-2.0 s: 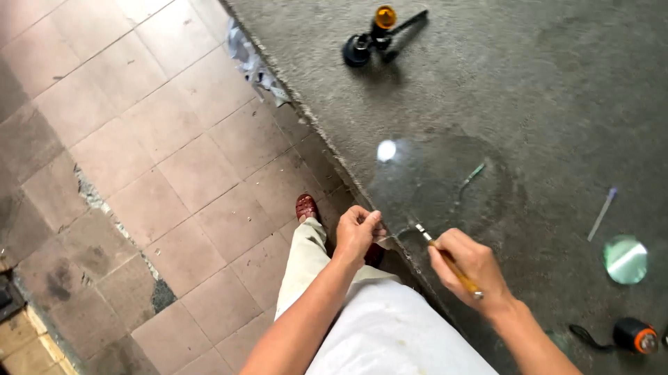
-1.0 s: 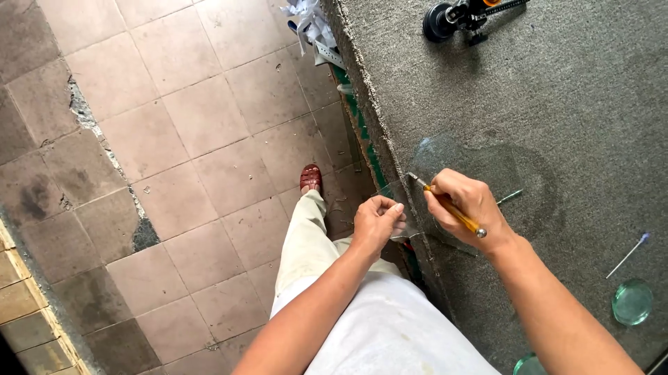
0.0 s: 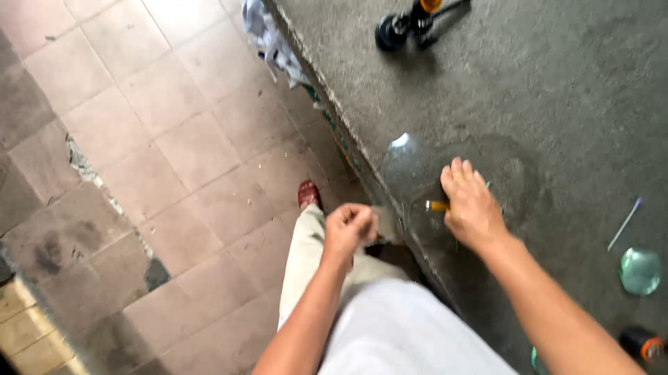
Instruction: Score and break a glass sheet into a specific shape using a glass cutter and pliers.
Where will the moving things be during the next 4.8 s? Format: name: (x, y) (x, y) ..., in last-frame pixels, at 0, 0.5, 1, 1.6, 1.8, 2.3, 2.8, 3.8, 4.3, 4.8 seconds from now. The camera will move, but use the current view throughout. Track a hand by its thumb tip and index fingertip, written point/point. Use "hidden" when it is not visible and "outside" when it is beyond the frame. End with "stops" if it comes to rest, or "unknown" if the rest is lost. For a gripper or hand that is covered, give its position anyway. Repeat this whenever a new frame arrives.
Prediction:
orange-handled glass cutter: (441, 206) (528, 304) outside (502, 341) (503, 333) (495, 324) (493, 365) outside outside outside
irregular clear glass sheet: (434, 185) (425, 174) stops
small round clear glass piece: (390, 214) (475, 228) (509, 271) (508, 277) (501, 275) (498, 275) (501, 281) (424, 358) outside outside
left hand: (372, 213)/(372, 213) (465, 237)/(462, 230) (490, 280)/(477, 282) (488, 263)/(495, 250) (494, 267)/(502, 245) (489, 268)/(503, 241) (498, 278)/(504, 256) (434, 356)/(430, 353) outside/(453, 364) outside/(437, 371)
right hand: (458, 214)/(447, 173) (528, 290)/(529, 291) outside/(535, 362) (533, 340)/(536, 339) (535, 329)/(539, 331) (532, 321)/(535, 335) (530, 361)/(524, 363) outside outside outside

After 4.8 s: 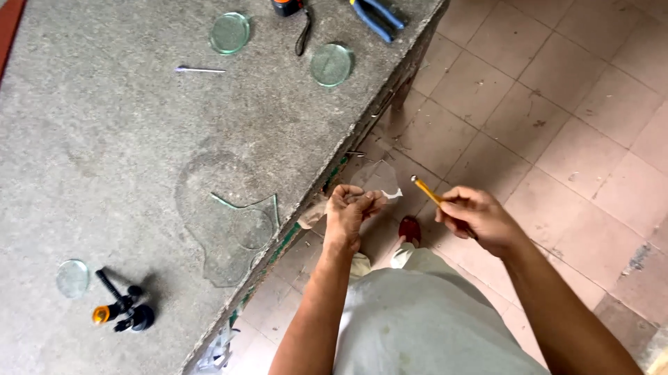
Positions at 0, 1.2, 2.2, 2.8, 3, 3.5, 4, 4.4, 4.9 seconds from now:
orange-handled glass cutter: (439, 202) (255, 106) stops
blue-handled pliers: (374, 16) (374, 16) (393, 170) (374, 185) (376, 186) (382, 185) (397, 189) (460, 176) (408, 147)
small round clear glass piece: (376, 183) (281, 202) (311, 155) (319, 156) (320, 157) (320, 156) (316, 150) (333, 69) (334, 65)
left hand: (374, 192)/(363, 190) (270, 206)/(265, 197) (311, 163)/(290, 154) (317, 165)/(290, 150) (317, 165)/(289, 150) (318, 166)/(289, 151) (314, 154)/(297, 146) (322, 68)/(308, 68) (306, 190)/(292, 195)
right hand: (446, 208)/(441, 208) (325, 77)/(315, 63) (402, 185)/(396, 189) (388, 196)/(382, 198) (388, 192)/(388, 195) (391, 193)/(392, 195) (414, 205)/(399, 202) (473, 197)/(455, 190) (426, 155)/(415, 153)

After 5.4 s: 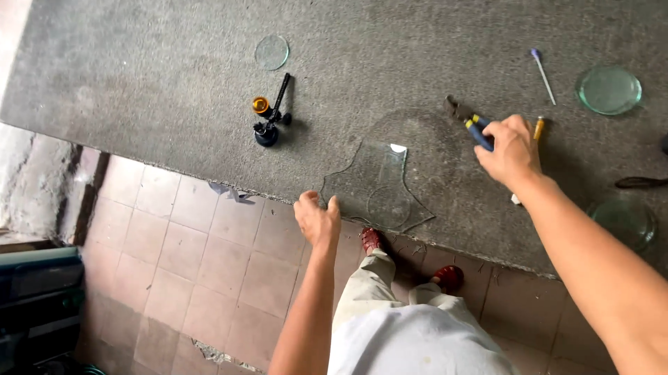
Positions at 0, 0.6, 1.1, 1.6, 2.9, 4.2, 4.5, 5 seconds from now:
orange-handled glass cutter: (538, 133) (531, 158) (523, 156) (414, 200) (370, 213) (320, 197) (327, 198) (353, 214)
irregular clear glass sheet: (376, 190) (382, 188) (374, 192) (358, 186) (355, 180) (339, 192) stops
left hand: (336, 199)/(316, 197) (347, 192)/(319, 191) (331, 224)/(332, 226) (338, 218)/(339, 224) (338, 210)/(339, 220) (331, 218)/(331, 222) (331, 217)/(332, 220) (333, 224)/(334, 225)
right hand: (478, 150)/(486, 137) (523, 166)/(524, 179) (497, 161)/(496, 166) (390, 200)/(392, 202) (355, 209)/(360, 210) (306, 202)/(311, 200) (312, 202)/(320, 201) (364, 202)/(330, 188)

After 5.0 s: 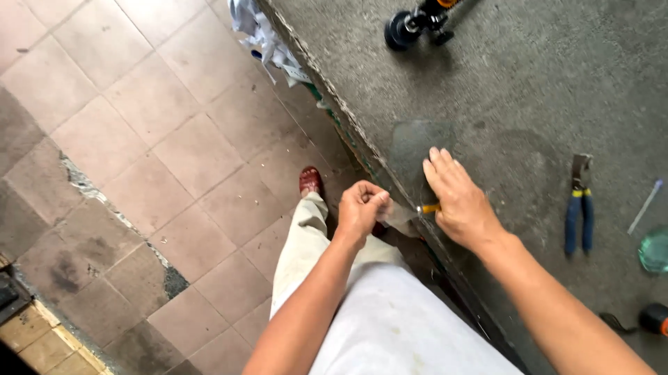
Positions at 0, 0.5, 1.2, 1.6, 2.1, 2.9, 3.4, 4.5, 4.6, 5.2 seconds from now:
orange-handled glass cutter: (431, 208) (433, 206) (521, 328) outside outside outside (545, 350) (526, 326) (525, 327) (482, 371)
small round clear glass piece: hidden (389, 194) (504, 257) (488, 327) (500, 291) (518, 256) (519, 262) (520, 264) (519, 263) (506, 292)
left hand: (388, 194)/(387, 196) (378, 194)/(376, 195) (490, 256)/(487, 247) (478, 315)/(481, 310) (497, 280)/(500, 280) (508, 230)/(528, 210) (508, 256)/(535, 235) (506, 258)/(536, 233) (506, 256)/(535, 233) (503, 282)/(504, 274)
right hand: (449, 205)/(428, 164) (450, 208)/(428, 169) (522, 343)/(509, 324) outside outside (530, 361)/(530, 357) (542, 328)/(545, 323) (530, 304)/(531, 314) (527, 305)/(528, 316) outside/(471, 372)

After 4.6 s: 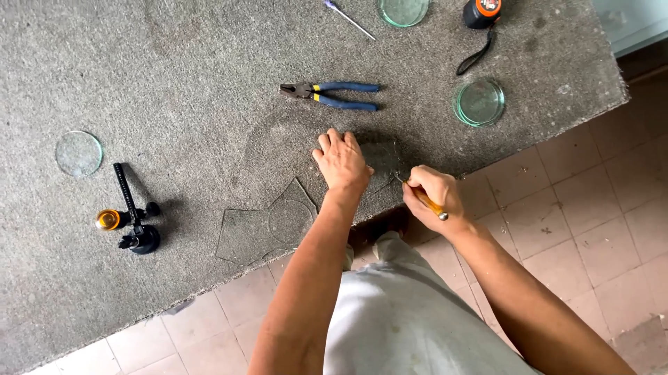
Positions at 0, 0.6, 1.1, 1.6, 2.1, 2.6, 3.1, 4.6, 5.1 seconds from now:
orange-handled glass cutter: (424, 197) (465, 239) (499, 268) (553, 276) (554, 269) (533, 270) (532, 266) (510, 262) (510, 262)
small round clear glass piece: (378, 164) (404, 188) (471, 240) (512, 238) (493, 236) (523, 247) (514, 263) (508, 105) (500, 101)
left hand: (369, 173)/(351, 145) (386, 192)/(381, 185) (446, 234)/(446, 228) (491, 236)/(478, 219) (476, 228)/(468, 221) (502, 244)/(490, 230) (490, 252)/(484, 243) (477, 156)/(431, 130) (499, 128)/(492, 75)
right hand: (405, 187)/(414, 191) (466, 250)/(466, 248) (508, 273)/(498, 271) (558, 286)/(548, 285) (559, 272)/(548, 270) (529, 247)/(512, 247) (507, 260)/(497, 260) (506, 252)/(506, 257) unknown

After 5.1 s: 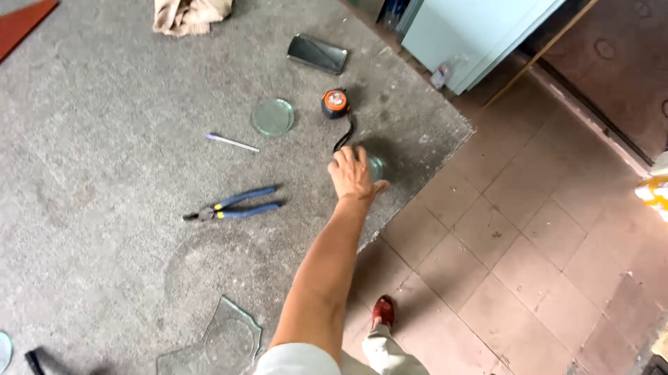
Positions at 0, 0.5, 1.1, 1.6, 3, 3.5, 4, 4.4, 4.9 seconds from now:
orange-handled glass cutter: (437, 299) (430, 303) (324, 251) (320, 242) outside outside outside outside (229, 366)
irregular clear glass sheet: (214, 342) (214, 342) (226, 341) (235, 340) (217, 340) (212, 344) (206, 350) (207, 346) (214, 346)
left hand: (383, 186)/(358, 149) (321, 326)/(306, 300) (186, 372)/outside outside outside outside outside outside outside

